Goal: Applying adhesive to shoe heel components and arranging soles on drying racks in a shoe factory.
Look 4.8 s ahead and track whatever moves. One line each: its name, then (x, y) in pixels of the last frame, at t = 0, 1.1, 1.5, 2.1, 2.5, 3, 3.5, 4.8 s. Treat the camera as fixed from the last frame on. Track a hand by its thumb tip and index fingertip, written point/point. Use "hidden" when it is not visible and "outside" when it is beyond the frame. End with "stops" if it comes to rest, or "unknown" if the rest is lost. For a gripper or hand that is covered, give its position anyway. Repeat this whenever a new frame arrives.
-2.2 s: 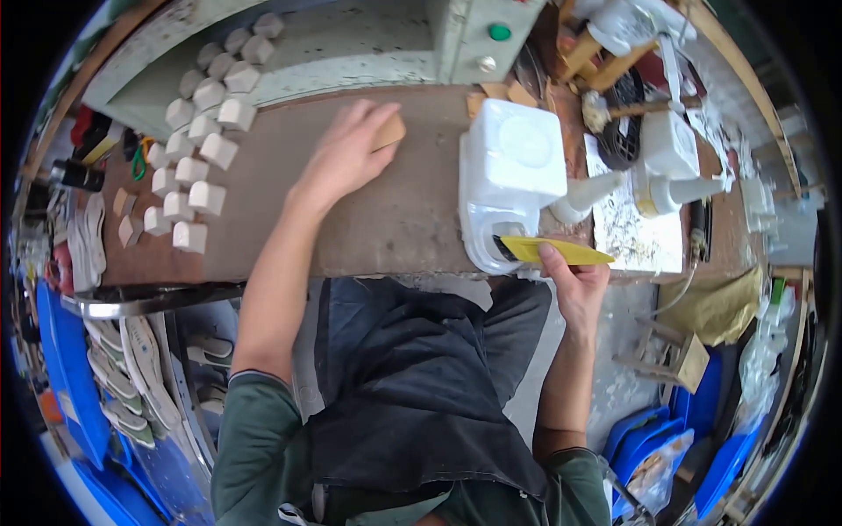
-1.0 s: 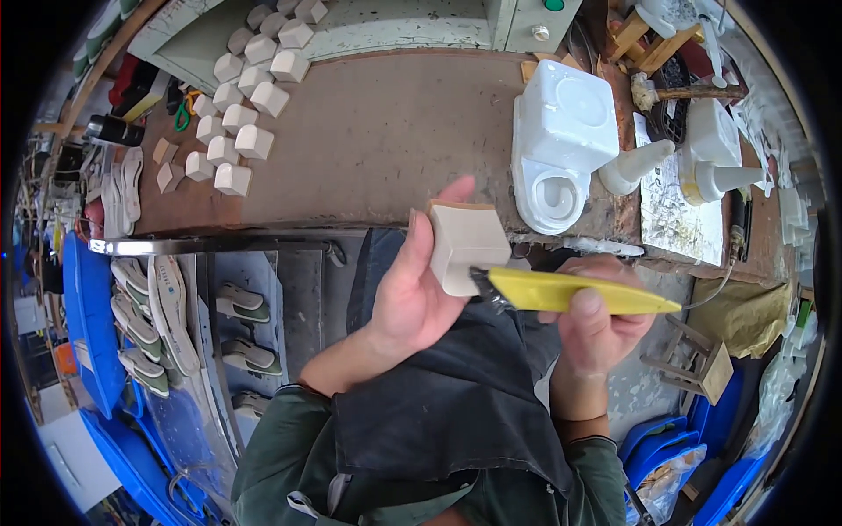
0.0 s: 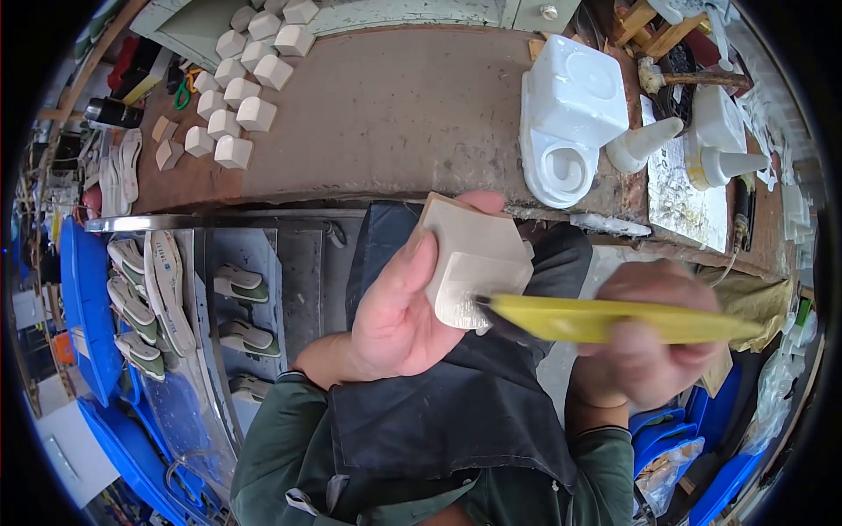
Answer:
cream heel block with tan base: (476, 260) (210, 166) (204, 169) stops
cream heel block with tan base: (168, 154) (168, 154) (168, 154) (159, 140) (154, 131) (155, 114) (156, 94) (399, 136)
cream heel block with tan base: (164, 129) (164, 129) (164, 129) (164, 129) (164, 129) (182, 133) (170, 102) (413, 42)
yellow glue brush: (612, 320) (615, 169) (609, 155) (580, 150) (620, 183) (594, 161) (596, 169) (609, 207)
metal shelf trolley: (210, 335) (210, 335) (147, 373) (168, 377) stops
left hand: (405, 218)/(488, 192) (220, 168)/(222, 178) (182, 186)/(181, 187) (167, 153)/(164, 160) (153, 152)/(154, 152) (192, 115)/(159, 118) (174, 87)/(158, 76) (413, 149)/(407, 107)
right hand: (605, 337)/(612, 300) (625, 167)/(610, 160) (623, 149)/(605, 146) (587, 143)/(576, 142) (622, 180)/(617, 173) (599, 151)/(605, 184) (604, 169)/(606, 162) (613, 202)/(609, 199)

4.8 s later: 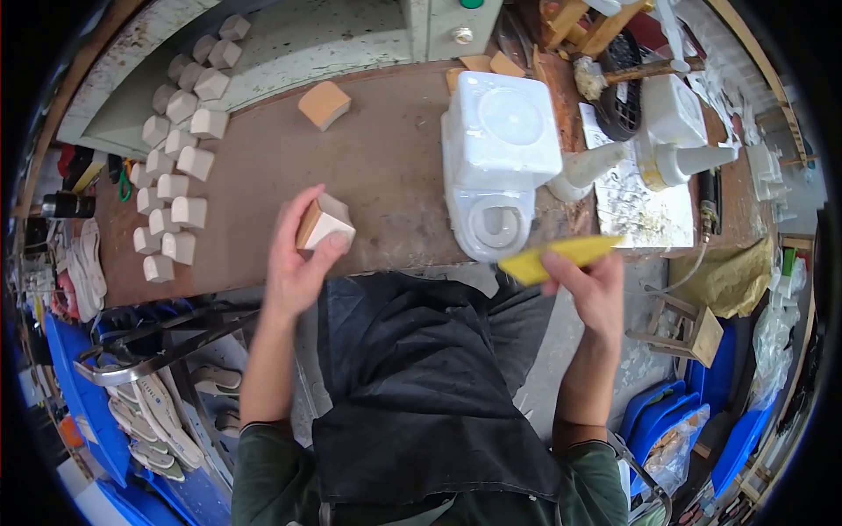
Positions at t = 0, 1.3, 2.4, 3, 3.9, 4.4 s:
cream heel block with tan base: (325, 224) (385, 371) (99, 230) (116, 218) stops
cream heel block with tan base: (324, 104) (324, 104) (324, 104) (324, 104) (321, 229) (406, 307)
yellow glue brush: (555, 258) (554, 334) (585, 260) (556, 237) (550, 243) (528, 313)
left hand: (339, 237)/(327, 189) (319, 375)/(400, 297) (106, 222)/(111, 230) (166, 157)/(165, 140) (349, 242)/(320, 194) (342, 285)/(415, 254)
right hand: (559, 254)/(555, 248) (525, 403)/(535, 369) (580, 300)/(580, 281) (538, 236)/(534, 233) (536, 240)/(534, 240) (497, 327)/(504, 305)

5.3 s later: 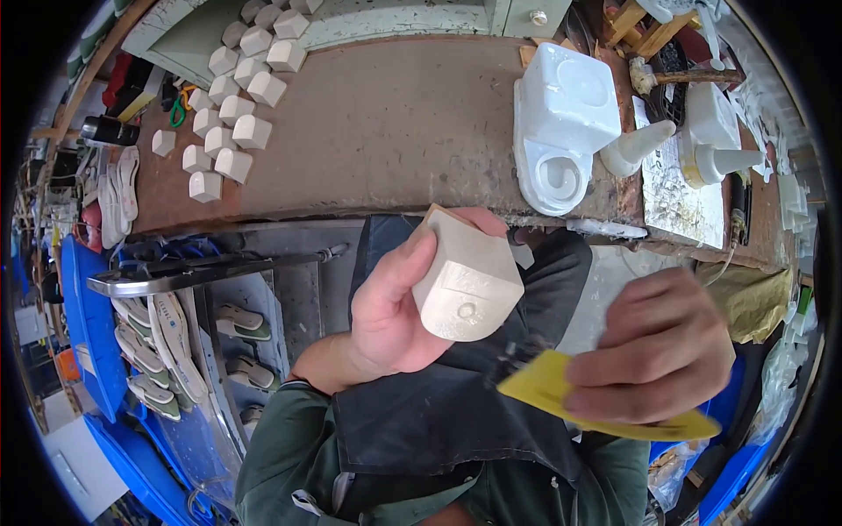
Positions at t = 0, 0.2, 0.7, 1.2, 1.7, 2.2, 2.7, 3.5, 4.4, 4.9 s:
cream heel block with tan base: (467, 274) (462, 280) (155, 164) (157, 174) (159, 182) (159, 182) (159, 182) (159, 182) hidden hidden
yellow glue brush: (599, 397) (632, 389) (668, 204) (612, 178) (588, 184) hidden hidden hidden hidden hidden
white plastic glue pot: (564, 122) (564, 122) (564, 122) (564, 122) (564, 122) (564, 122) (553, 108) (608, 165) (799, 335) (786, 366)
white cone-shaped glue pot lid: (635, 149) (635, 149) (635, 149) (635, 149) (644, 152) (591, 186) (600, 202) (612, 224) (771, 375) (765, 396)
left hand: (400, 216)/(490, 219) (404, 213)/(492, 230) (155, 163)/(165, 175) (142, 177)/(138, 192) (379, 148)/(372, 140) (516, 125)/(519, 102) (636, 151)/(623, 133) (514, 42)/(504, 40) unknown
right hand: (573, 390)/(562, 381) (634, 389)/(626, 386) (686, 223)/(672, 195) (611, 160)/(611, 155) (647, 148)/(658, 149) (570, 184)/(589, 170) (545, 170)/(571, 134) (590, 244)/(619, 206) (771, 375)/(771, 368) (766, 386)/(764, 387)

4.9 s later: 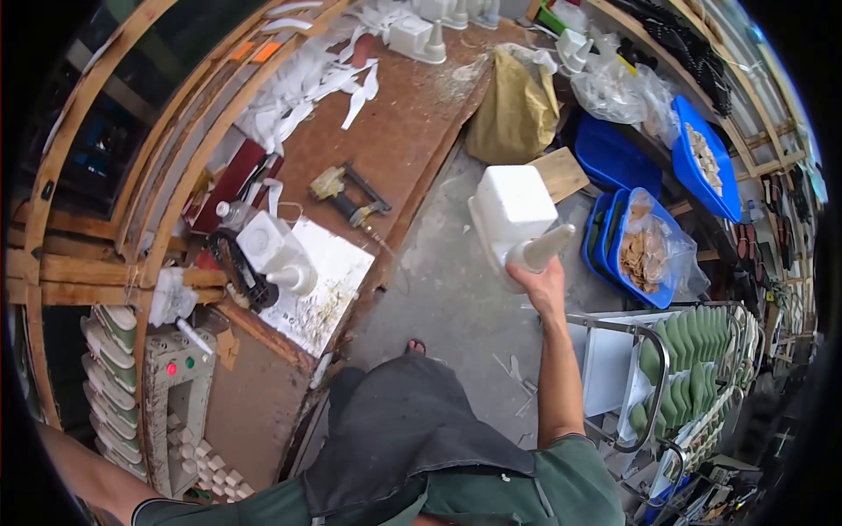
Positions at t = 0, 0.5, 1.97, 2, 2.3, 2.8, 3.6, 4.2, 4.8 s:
white plastic glue pot: (514, 218) (537, 183) (547, 37) stops
white cone-shaped glue pot lid: (539, 250) (557, 204) hidden hidden hidden hidden hidden hidden hidden
bunch of tan insoles with white patches: outside outside outside outside outside outside outside outside (353, 2)
right hand: (512, 266)/(531, 243) (532, 224)/(547, 205) (537, 53)/(551, 56) (539, 53)/(551, 56) (457, 107)/(450, 98) (406, 216)/(398, 216) outside outside outside

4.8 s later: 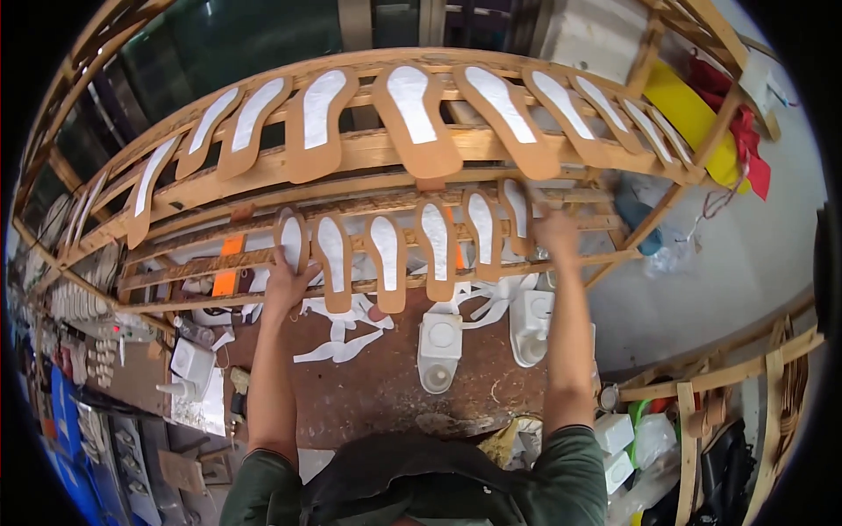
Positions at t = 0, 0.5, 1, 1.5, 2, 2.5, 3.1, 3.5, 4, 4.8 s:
bunch of tan insoles with white patches: (410, 250) (415, 248) (407, 241) (221, 407) (160, 514) (164, 511) (102, 373) (115, 354) (123, 364) (129, 365)
left hand: (315, 270)/(279, 246) (355, 270)/(322, 253) (394, 251)/(373, 239) (239, 407)/(249, 385) (171, 505)/(174, 497) (174, 510)/(173, 511) (115, 384)/(116, 377) (114, 353)/(125, 343) (133, 379)/(132, 351) (139, 365)/(134, 346)
right hand: (540, 222)/(547, 216) (508, 231)/(523, 219) (431, 253)/(448, 218) (269, 425)/(252, 396) (174, 503)/(166, 488) (157, 344)/(157, 346) (172, 330)/(165, 331) (136, 375)/(139, 357) (141, 371)/(142, 349) (142, 370)/(143, 350)

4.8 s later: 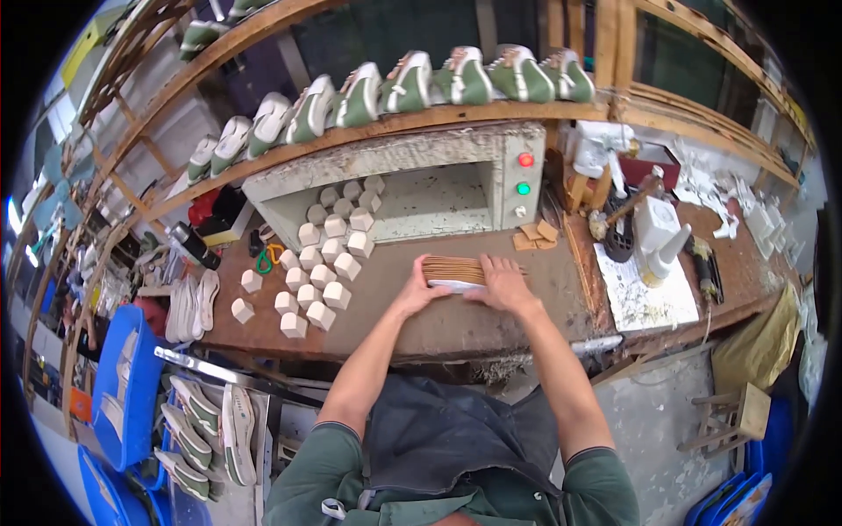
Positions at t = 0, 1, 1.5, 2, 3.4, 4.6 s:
bunch of tan insoles with white patches: (463, 274) (407, 196) (411, 199) (413, 194) (413, 194) hidden
green and white mule shoe: (196, 402) (196, 402) (196, 402) (196, 402) (410, 296) (434, 280)
left hand: (450, 289)/(430, 256) (373, 197)/(373, 183) (398, 202)/(387, 180) (374, 315)/(364, 290) (216, 317)/(187, 334) (357, 276)/(351, 264)
right hand: (471, 292)/(489, 253) (455, 141)/(444, 138) (430, 209)/(435, 182) (544, 210)/(554, 203) (389, 324)/(386, 306) (426, 264)/(420, 242)

